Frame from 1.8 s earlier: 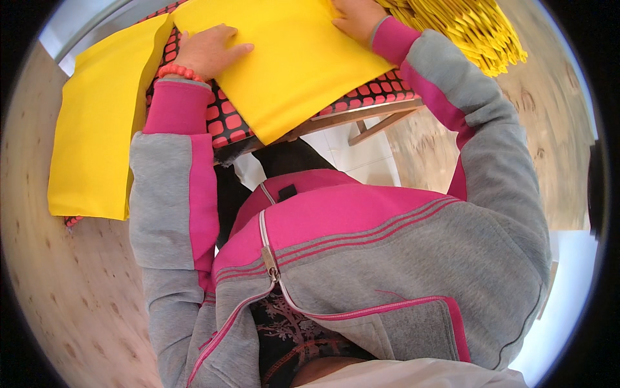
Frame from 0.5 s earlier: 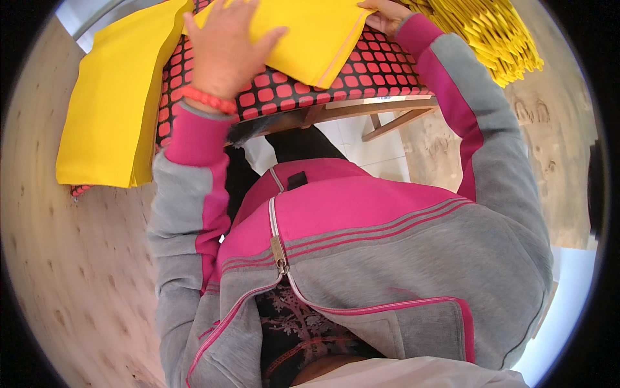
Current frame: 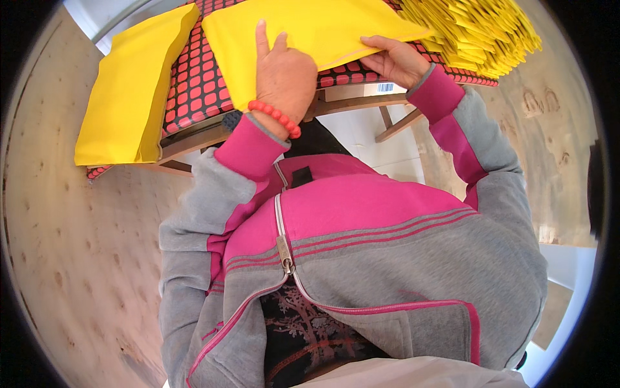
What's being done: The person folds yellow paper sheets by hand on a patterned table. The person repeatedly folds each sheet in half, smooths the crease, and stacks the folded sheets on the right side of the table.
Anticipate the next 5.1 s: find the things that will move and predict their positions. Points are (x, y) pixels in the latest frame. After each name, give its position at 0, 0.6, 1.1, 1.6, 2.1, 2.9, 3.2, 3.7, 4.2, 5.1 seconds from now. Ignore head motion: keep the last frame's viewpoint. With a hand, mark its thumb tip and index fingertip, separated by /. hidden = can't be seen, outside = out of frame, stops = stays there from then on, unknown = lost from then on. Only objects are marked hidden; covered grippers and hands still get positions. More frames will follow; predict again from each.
yellow sheet with a thin pink stripe: (305, 34) (317, 37) (312, 35) (300, 24) (297, 26) (301, 28) (294, 30) (289, 28) (295, 26) (302, 27)
left hand: (294, 65)/(292, 65) (271, 72)/(271, 76) (211, 98)/(223, 82) (206, 60)/(210, 55) (209, 57)/(202, 59) (204, 58)/(198, 58) (205, 59)/(198, 53) (331, 77)/(318, 38) (322, 80)/(305, 39) (239, 83)/(211, 55)
right hand: (362, 37)/(355, 36) (335, 81)/(336, 57) (405, 71)/(392, 56) (389, 32)/(391, 33) (383, 26)/(390, 27) (381, 27)/(386, 14) (382, 27)/(385, 14) (384, 27)/(387, 15) (357, 32)/(362, 8) (379, 69)/(398, 44)

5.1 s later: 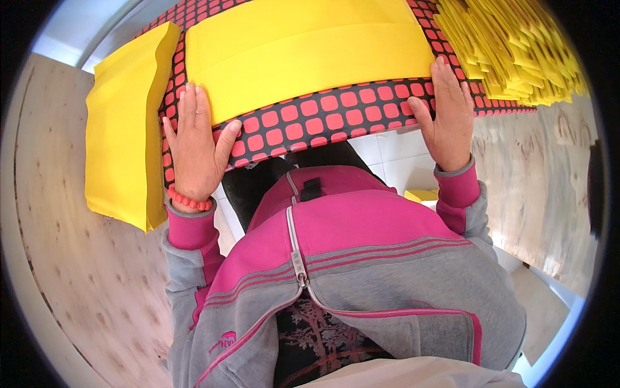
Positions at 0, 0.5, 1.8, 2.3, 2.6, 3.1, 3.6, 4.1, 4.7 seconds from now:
yellow sheet with a thin pink stripe: (308, 47) (300, 46) (304, 34) (321, 46) (308, 57) (298, 111) (311, 118) (313, 72) (293, 87)
left hand: (238, 124)/(200, 89) (317, 137)/(304, 78) (249, 100)/(260, 72) (224, 72)/(235, 49) (308, 146)/(323, 139) (306, 148)/(316, 123) (250, 153)/(273, 122) (241, 57)/(237, 31) (247, 163)/(249, 136)
right hand: (406, 100)/(433, 66) (351, 112)/(352, 70) (375, 90)/(382, 50) (411, 109)/(402, 94) (390, 131)/(379, 116) (395, 166)/(403, 125) (377, 125)/(370, 109) (291, 142)/(284, 133) (284, 148)/(281, 138)

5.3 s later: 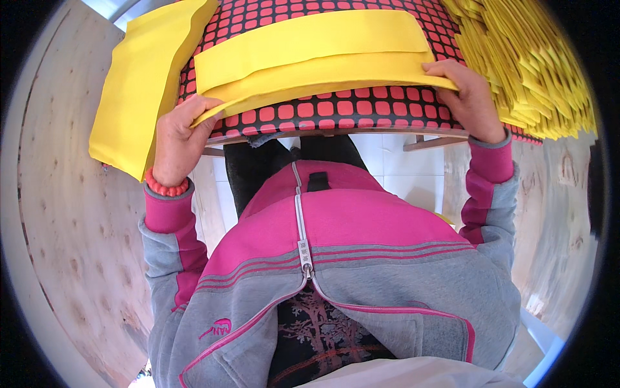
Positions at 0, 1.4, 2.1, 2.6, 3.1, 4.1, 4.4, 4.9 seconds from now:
yellow sheet with a thin pink stripe: (320, 56) (322, 46) (304, 54) (302, 54) (306, 51) (328, 49) stops
left hand: (215, 115)/(220, 105) (203, 73)/(203, 74) (206, 80)/(192, 67) (208, 77)/(187, 64) (225, 72)/(194, 54) (337, 79)/(329, 36) (337, 76)/(330, 37) (335, 71)/(330, 37)
right hand: (439, 90)/(428, 71) (418, 46)/(423, 32) (427, 47)/(429, 29) (426, 50)/(428, 30) (423, 48)/(425, 31) (354, 76)/(359, 44) (368, 91)/(378, 69) (371, 82)/(384, 58)

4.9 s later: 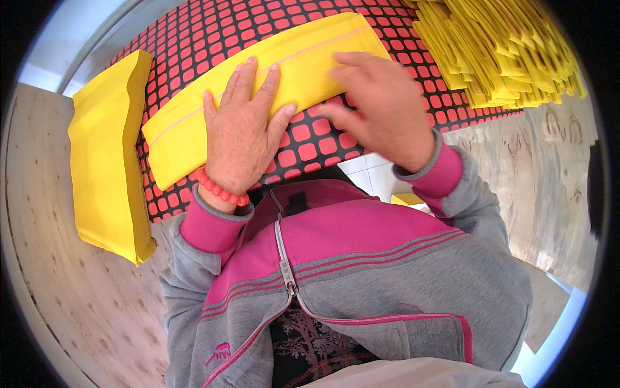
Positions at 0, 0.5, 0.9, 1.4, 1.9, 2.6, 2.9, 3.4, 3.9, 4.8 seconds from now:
yellow sheet with a thin pink stripe: (274, 83) (270, 86) (269, 87) (250, 96) (244, 99) (248, 96) (263, 89) (263, 86) (263, 85) (269, 86)
left hand: (288, 106)/(273, 68) (284, 105)/(273, 68) (285, 106)/(272, 69) (278, 112)/(264, 80) (224, 167)/(207, 160) (278, 85)/(247, 54) (241, 110)/(205, 78) (229, 116)/(192, 86) (187, 118)/(161, 99) (282, 142)/(277, 99)
right hand: (329, 111)/(338, 80) (325, 108)/(340, 82) (354, 107)/(370, 85) (290, 86)/(286, 49) (297, 85)/(289, 45) (292, 93)/(288, 49) (294, 94)/(292, 49) (261, 83)/(255, 52) (360, 49)/(364, 23) (390, 46)/(393, 28)

